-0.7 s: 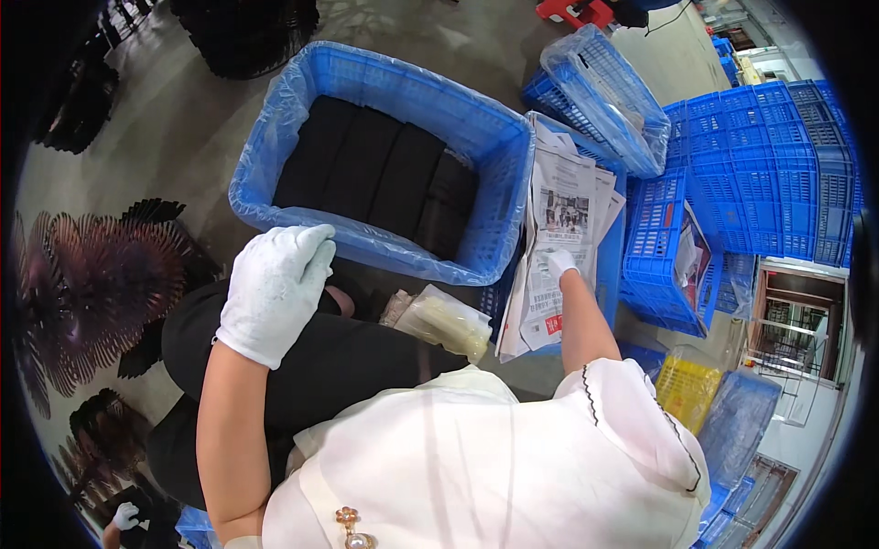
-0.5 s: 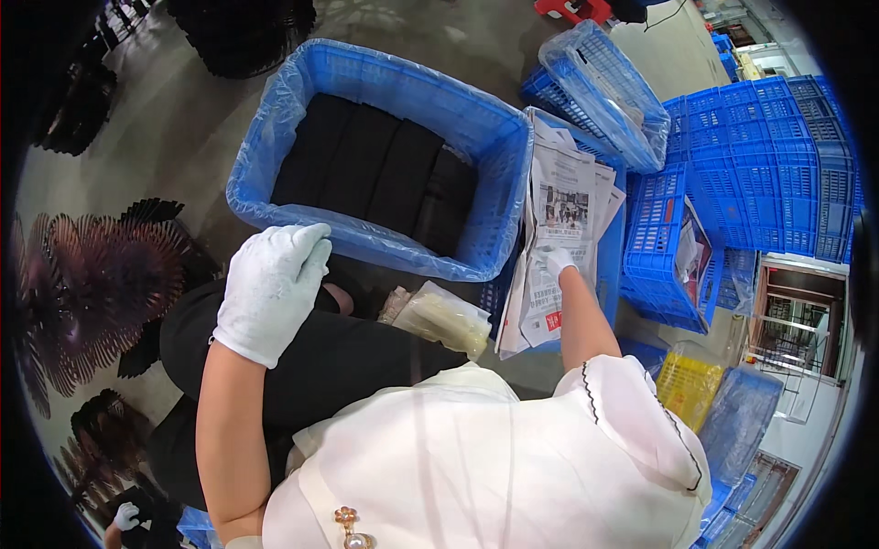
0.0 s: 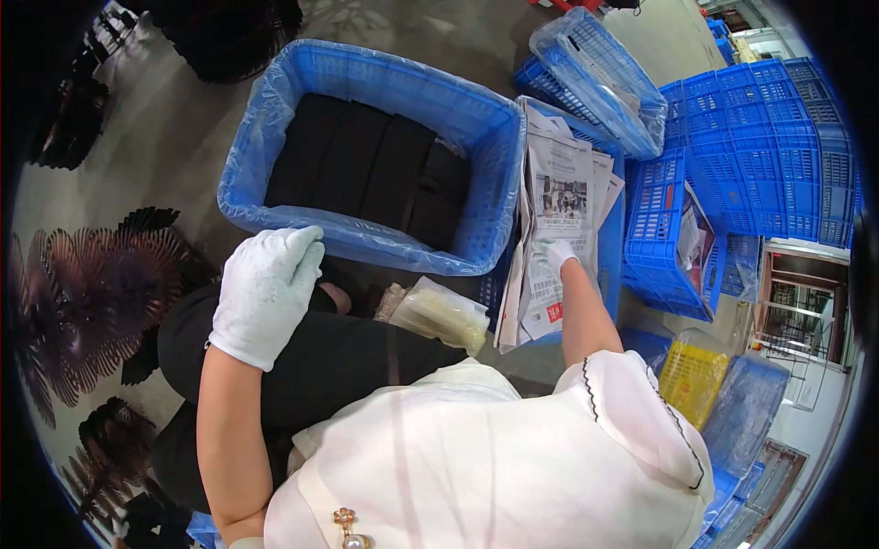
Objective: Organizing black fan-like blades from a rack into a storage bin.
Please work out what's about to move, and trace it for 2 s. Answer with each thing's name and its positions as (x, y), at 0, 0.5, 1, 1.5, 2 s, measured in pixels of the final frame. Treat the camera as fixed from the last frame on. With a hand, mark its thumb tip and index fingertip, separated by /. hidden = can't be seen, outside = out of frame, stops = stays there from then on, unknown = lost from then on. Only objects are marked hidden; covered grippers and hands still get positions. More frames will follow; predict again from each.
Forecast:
left hand: (313, 254)/(316, 237) (312, 256)/(315, 239) (324, 257)/(327, 240) (374, 267)/(376, 249) (382, 266)/(385, 244)
right hand: (535, 244)/(531, 244) (545, 238)/(537, 235) (523, 295)/(521, 286) (519, 322)/(522, 315) (525, 331)/(525, 329)

